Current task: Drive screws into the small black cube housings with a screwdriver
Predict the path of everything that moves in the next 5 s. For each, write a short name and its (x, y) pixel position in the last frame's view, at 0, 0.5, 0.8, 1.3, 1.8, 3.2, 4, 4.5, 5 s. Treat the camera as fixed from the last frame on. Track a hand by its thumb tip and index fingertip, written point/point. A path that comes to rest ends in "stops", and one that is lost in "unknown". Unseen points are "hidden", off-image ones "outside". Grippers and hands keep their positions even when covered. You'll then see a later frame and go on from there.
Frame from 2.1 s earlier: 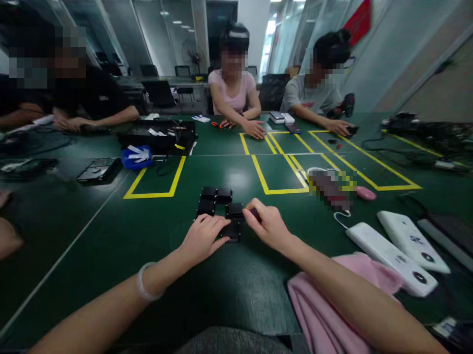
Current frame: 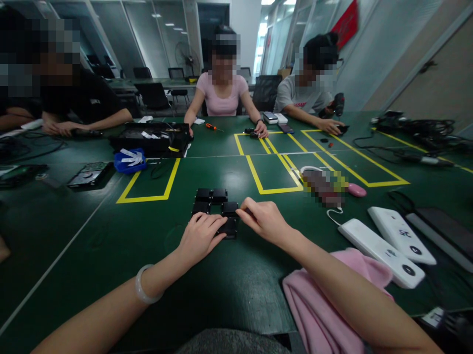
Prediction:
left hand: (224, 231)/(227, 220) (211, 218)/(216, 203) (209, 210)/(216, 197) (223, 230)/(228, 221) stops

